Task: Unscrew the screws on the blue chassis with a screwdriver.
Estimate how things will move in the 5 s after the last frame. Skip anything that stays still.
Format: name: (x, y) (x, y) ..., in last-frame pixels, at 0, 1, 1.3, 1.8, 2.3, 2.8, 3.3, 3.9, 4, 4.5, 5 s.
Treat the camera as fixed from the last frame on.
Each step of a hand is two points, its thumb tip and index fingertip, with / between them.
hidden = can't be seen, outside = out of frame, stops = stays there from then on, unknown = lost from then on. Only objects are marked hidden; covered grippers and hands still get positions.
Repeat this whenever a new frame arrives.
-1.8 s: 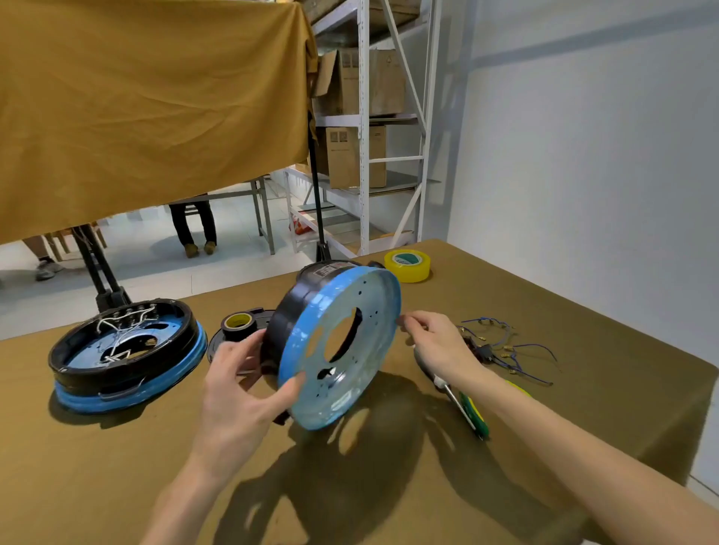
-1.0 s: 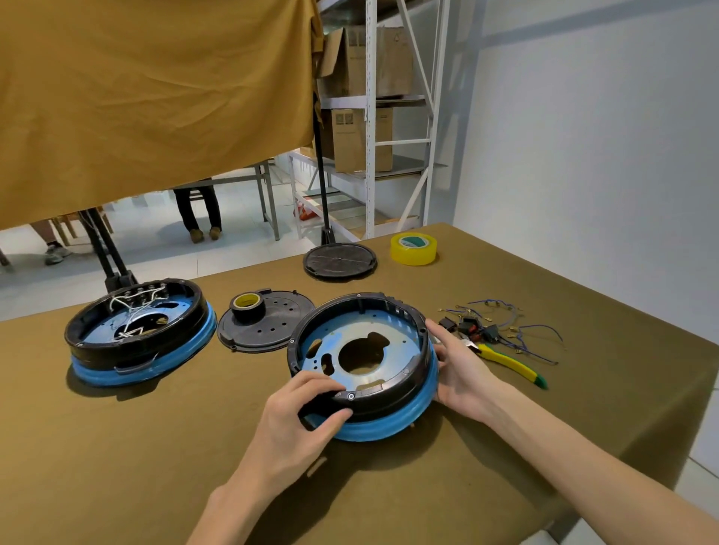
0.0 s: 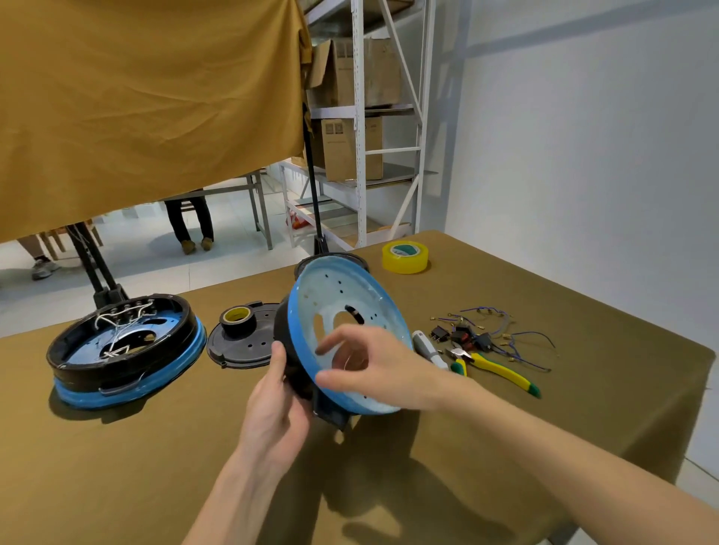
blue chassis with black rim, unwired: (343, 335) (343, 365) (343, 366) (355, 370) (375, 391) (375, 390) (376, 392) (376, 392) (377, 392) (376, 392) (369, 386)
small silver screw: hidden hidden hidden (310, 384) (309, 402) (308, 404) (305, 411) (307, 410) (308, 409) (309, 413) (294, 402)
left hand: (282, 343)/(315, 336) (282, 381)/(287, 407) (293, 382)/(293, 407) (301, 393)/(305, 408) (297, 390)/(314, 411) (296, 389)/(313, 412) (298, 390)/(312, 414) (296, 388)/(310, 411) (296, 389)/(311, 412) (298, 390)/(313, 415) (301, 386)/(308, 403)
right hand: (316, 371)/(317, 353) (439, 343)/(439, 345) (440, 322)/(440, 326) (318, 370)/(312, 374) (313, 389)/(309, 395) (313, 393)/(310, 397) (310, 407)/(315, 407) (309, 401)/(311, 405) (311, 400)/(312, 404) (310, 400)/(311, 404) (454, 332)/(467, 338)

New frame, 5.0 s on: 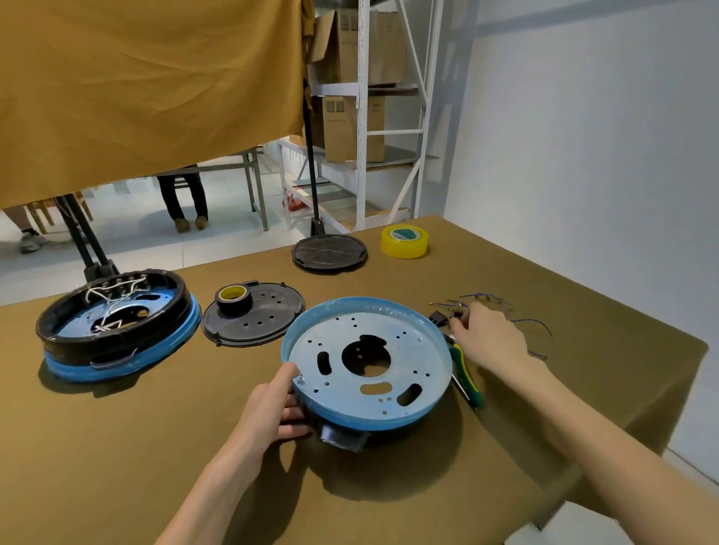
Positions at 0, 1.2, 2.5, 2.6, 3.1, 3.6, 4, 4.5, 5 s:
gray and white screwdriver: (451, 363) (349, 349) (332, 327) (329, 361) (342, 353) (341, 360) (345, 353) (340, 341) (372, 331)
left hand: (298, 366)/(304, 382) (278, 359)/(294, 380) (269, 359)/(301, 385) (270, 360)/(303, 387) (277, 355)/(296, 378) (286, 359)/(303, 391) (293, 402)/(298, 388) (288, 358)/(293, 343) (305, 364)/(296, 339)
right hand: (454, 317)/(466, 323) (358, 353)/(361, 365) (302, 310)/(352, 340) (289, 340)/(345, 360) (300, 366)/(350, 368) (301, 375)/(337, 373) (310, 363)/(342, 368) (301, 351)/(317, 363) (339, 340)/(355, 350)

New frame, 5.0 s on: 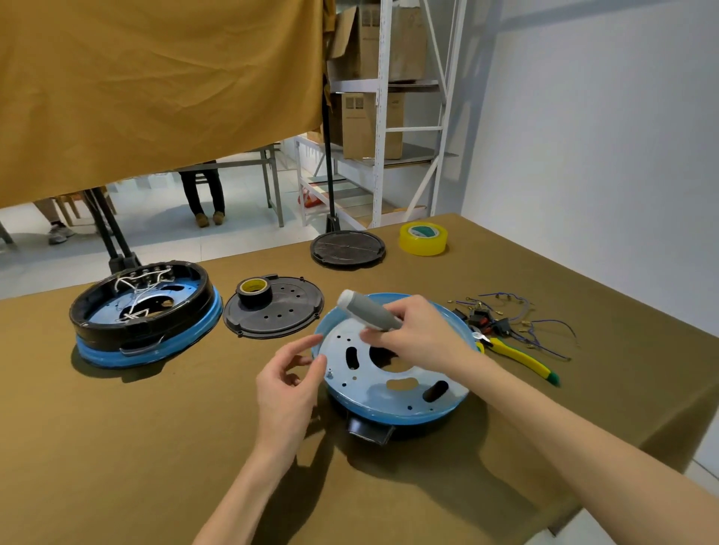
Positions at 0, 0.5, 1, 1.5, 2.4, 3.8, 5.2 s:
blue chassis with black rim, unwired: (394, 363) (395, 362) (393, 363) (393, 363) (397, 364) (370, 371) (377, 385)
gray and white screwdriver: (397, 326) (484, 295) (504, 327) (504, 344) (500, 350) (500, 350) (450, 324)
left hand: (327, 357)/(319, 332) (323, 360)/(320, 346) (321, 361)/(316, 344) (320, 360)/(316, 343) (313, 359)/(325, 346) (298, 366)/(311, 353) (285, 346)/(291, 337)
right hand: (361, 334)/(377, 344) (461, 302)/(468, 307) (477, 325)/(497, 341) (481, 338)/(496, 330) (326, 371)/(324, 363) (452, 300)/(449, 301) (423, 331)/(427, 331)

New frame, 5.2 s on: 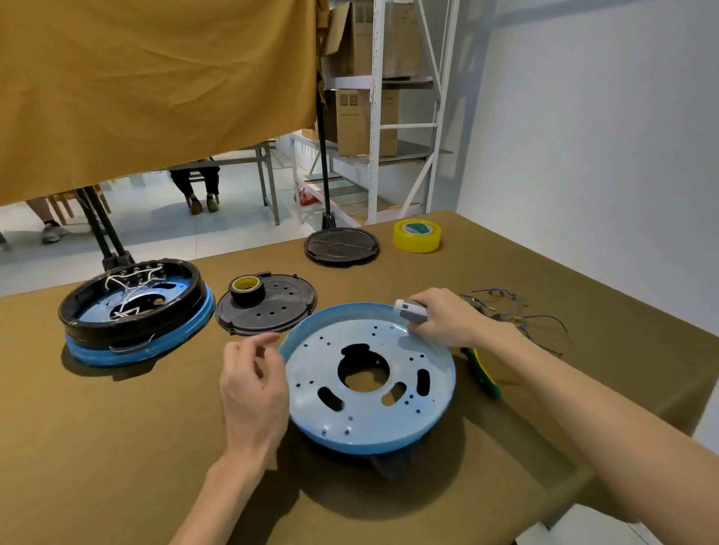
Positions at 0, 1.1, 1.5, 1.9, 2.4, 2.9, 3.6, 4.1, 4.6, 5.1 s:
blue chassis with black rim, unwired: (366, 381) (391, 400) (389, 397) stops
gray and white screwdriver: (440, 320) (370, 260) (359, 268) (364, 269) (354, 273) (358, 272) stops
left hand: (274, 343)/(281, 334) (343, 325)/(359, 326) (342, 334)/(362, 326) (342, 334)/(362, 327) (356, 316)/(371, 308) (359, 307)/(368, 305) stops
right hand: (414, 327)/(418, 328) (365, 197)/(362, 241) (364, 211)/(350, 252) (369, 213)/(354, 253) (346, 222)/(341, 262) (351, 219)/(344, 256) (354, 219)/(327, 255) (358, 213)/(343, 242) (346, 218)/(341, 244) (345, 216)/(351, 240)

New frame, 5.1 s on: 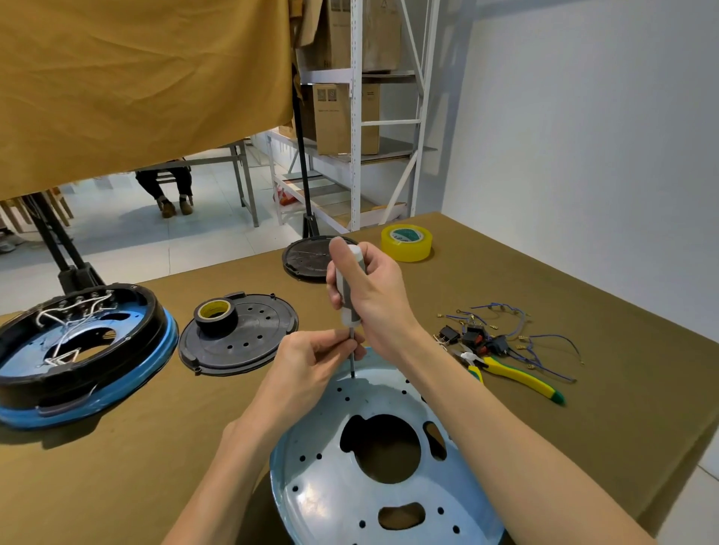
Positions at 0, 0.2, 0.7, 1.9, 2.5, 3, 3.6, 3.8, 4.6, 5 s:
blue chassis with black rim, unwired: (388, 458) (388, 458) (388, 458) (388, 458) (388, 458) (388, 458) (391, 456) (394, 454) (345, 351) (363, 348)
gray and white screwdriver: (351, 315) (344, 315) (345, 317) (355, 314) (353, 317) (357, 317) (354, 330) (358, 327) (402, 272) (452, 354)
left hand: (350, 342)/(362, 343) (349, 343)/(361, 340) (350, 345)/(357, 344) (351, 352)/(365, 343) (353, 353)/(364, 346) (356, 357)/(368, 345) (338, 378)/(321, 392) (334, 372)/(325, 392) (307, 327)/(281, 291) (368, 344)/(313, 276)
right hand: (329, 241)/(336, 266) (340, 232)/(312, 276) (338, 237)/(316, 278) (333, 242)/(343, 263) (321, 268)/(358, 266) (329, 293)/(369, 282) (348, 327)/(336, 311) (319, 311)/(354, 276) (418, 241)/(420, 262) (474, 353)/(450, 408)

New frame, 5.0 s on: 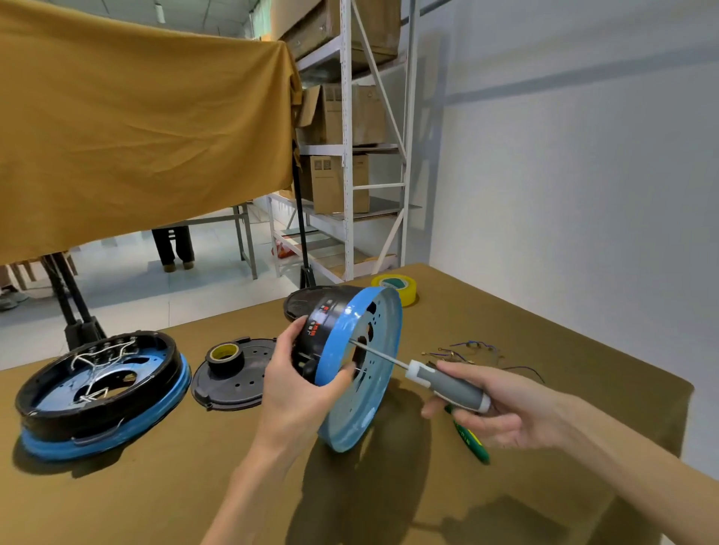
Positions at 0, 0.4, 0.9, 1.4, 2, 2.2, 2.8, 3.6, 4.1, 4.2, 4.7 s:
blue chassis with black rim, unwired: (351, 365) (380, 330) (411, 346) (408, 352) (407, 370) (403, 403) (389, 437) (391, 438) (391, 432) stops
gray and white screwdriver: (421, 374) (448, 392) (473, 401) (473, 392) (421, 331) (401, 324) (323, 348) (331, 342) (331, 339) (332, 340) (331, 346)
left hand: (356, 368)/(313, 315) (392, 370)/(354, 305) (429, 393)/(388, 325) (431, 400)/(382, 328) (340, 332)/(353, 356) (335, 356)/(346, 382) (310, 396)/(330, 418) (317, 398)/(332, 421) stops
right hand: (436, 371)/(424, 421) (445, 379)/(434, 421) (459, 409)/(478, 416) (472, 406)/(470, 400) (426, 334)/(433, 325) (396, 317)/(414, 297) (312, 331)/(313, 321) (306, 305)/(331, 304) (327, 323)/(321, 304) (331, 324)/(321, 308) (333, 336)/(317, 324)

